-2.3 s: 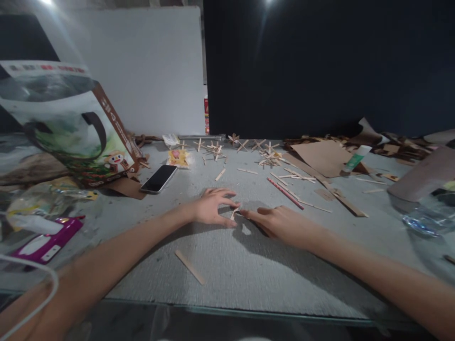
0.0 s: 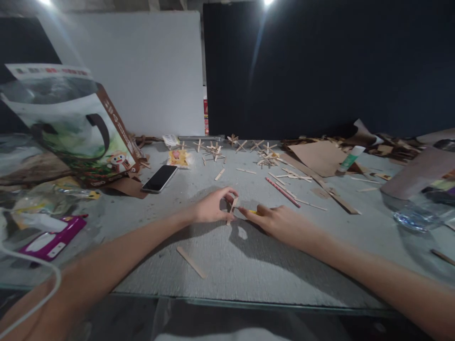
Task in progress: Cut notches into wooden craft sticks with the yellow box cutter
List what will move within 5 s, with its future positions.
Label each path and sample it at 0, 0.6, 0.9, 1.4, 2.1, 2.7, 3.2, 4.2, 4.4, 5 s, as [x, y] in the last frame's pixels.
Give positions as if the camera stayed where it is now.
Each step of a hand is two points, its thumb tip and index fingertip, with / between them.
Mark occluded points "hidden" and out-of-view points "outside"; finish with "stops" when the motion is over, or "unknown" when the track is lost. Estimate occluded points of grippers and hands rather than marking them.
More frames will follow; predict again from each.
yellow and black box cutter: [252, 213] [254, 204] [251, 204] [248, 209] [247, 211] [248, 210] [248, 210] [247, 210] [253, 201] [257, 200]
wooden craft stick: [232, 207] [233, 193] [234, 196] [235, 199] [233, 199] [234, 198] [234, 199] [233, 197] [227, 184] [231, 185]
left hand: [236, 221]/[239, 198] [236, 202]/[234, 189] [233, 200]/[235, 200] [230, 201]/[235, 203] [230, 199]/[230, 203] [233, 199]/[230, 206] [234, 200]/[230, 207] [232, 197]/[227, 205] [226, 185]/[221, 195] [229, 190]/[230, 191]
right hand: [262, 220]/[241, 212] [258, 213]/[239, 199] [256, 215]/[239, 197] [256, 216]/[242, 202] [250, 214]/[240, 200] [251, 212]/[240, 200] [254, 216]/[241, 201] [254, 217]/[241, 205] [252, 207]/[243, 195] [257, 207]/[245, 193]

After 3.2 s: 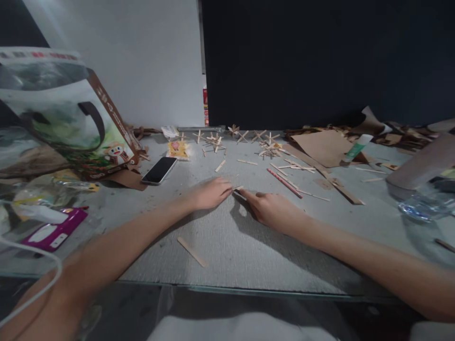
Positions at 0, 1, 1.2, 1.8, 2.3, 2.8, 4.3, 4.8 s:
yellow and black box cutter: [248, 202] [247, 201] [253, 192] [257, 191] [253, 190] [249, 189] stops
wooden craft stick: [234, 190] [233, 188] [226, 175] [230, 176] [229, 184] stops
left hand: [234, 191]/[230, 199] [232, 188]/[227, 197] [226, 176]/[221, 186] [228, 181]/[229, 182] [230, 184]/[230, 188] [234, 187]/[232, 186] [233, 187]/[229, 190] [229, 189]/[229, 189]
right hand: [254, 207]/[241, 193] [254, 208]/[241, 197] [252, 198]/[243, 187] [257, 198]/[244, 184] [256, 196]/[241, 181] [252, 194]/[240, 176] [254, 194]/[241, 188] [253, 196]/[241, 185]

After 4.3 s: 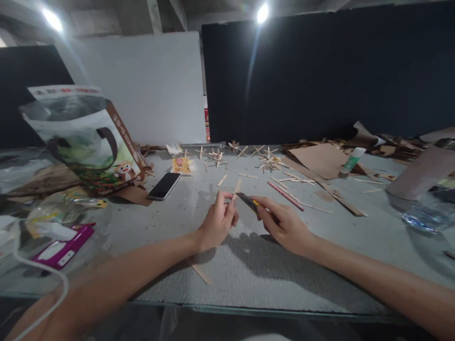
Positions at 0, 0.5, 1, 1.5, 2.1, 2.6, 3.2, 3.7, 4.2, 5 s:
yellow and black box cutter: [254, 204] [253, 206] [255, 217] [254, 219] [254, 222] [252, 219] [253, 217] [256, 222] [254, 225] [262, 207]
left hand: [237, 201]/[234, 204] [233, 203]/[233, 203] [235, 200]/[233, 203] [235, 194]/[233, 210] [236, 195]/[233, 210] [235, 193]/[233, 210] [236, 195]/[231, 213] [235, 195]/[231, 213] [235, 193]/[231, 210] [242, 201]/[241, 204]
right hand: [257, 208]/[244, 202] [256, 209]/[244, 199] [250, 209]/[246, 219] [249, 211]/[239, 213] [248, 213]/[245, 223] [248, 216]/[241, 219] [249, 216]/[236, 207] [249, 215]/[237, 212] [246, 215]/[242, 223] [253, 209]/[250, 210]

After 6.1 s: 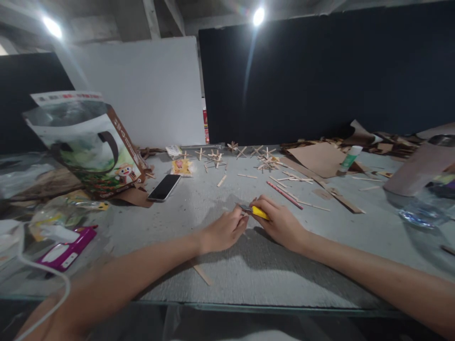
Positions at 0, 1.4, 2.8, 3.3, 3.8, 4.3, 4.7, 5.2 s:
yellow and black box cutter: [258, 212] [259, 212] [267, 191] [257, 204] stops
wooden craft stick: [242, 213] [239, 199] [236, 194] [238, 199] [239, 200] [241, 199] stops
left hand: [250, 217]/[242, 225] [243, 203]/[240, 205] [240, 198]/[236, 210] [241, 199]/[237, 214] [242, 201]/[238, 214] [244, 201]/[240, 214] stops
right hand: [253, 213]/[247, 211] [246, 212]/[248, 216] [264, 194]/[257, 193] [254, 207]/[241, 198] stops

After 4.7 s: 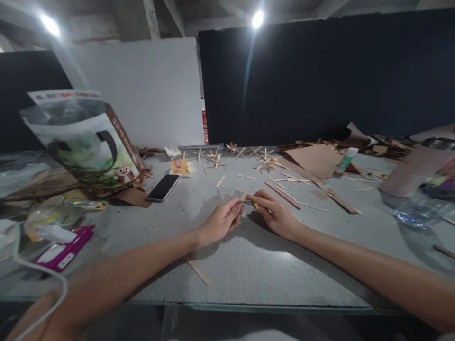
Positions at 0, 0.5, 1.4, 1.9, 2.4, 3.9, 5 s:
wooden craft stick: [241, 200] [241, 198] [240, 197] [241, 198] [241, 201] [233, 198] [237, 217]
left hand: [245, 203]/[240, 215] [243, 201]/[241, 213] [240, 200]/[240, 213] [240, 201]/[241, 215] [241, 203]/[241, 218] [244, 207]/[239, 193] [242, 221]/[239, 205]
right hand: [254, 205]/[239, 196] [254, 204]/[239, 196] [252, 205]/[239, 197] [253, 207]/[239, 200] [254, 208]/[239, 201] [248, 202]/[237, 201] [263, 204]/[254, 198]

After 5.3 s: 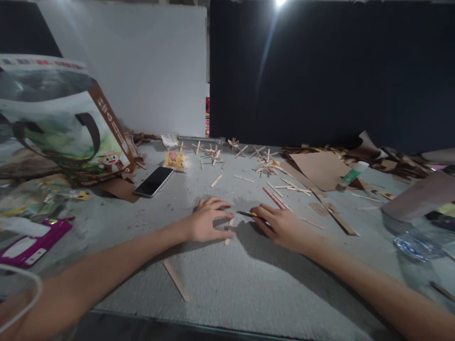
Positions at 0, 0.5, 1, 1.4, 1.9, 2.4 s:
yellow and black box cutter: [256, 216] [251, 226] stops
right hand: [254, 220]/[250, 217] [253, 229]/[238, 222] [251, 229]/[236, 219] stops

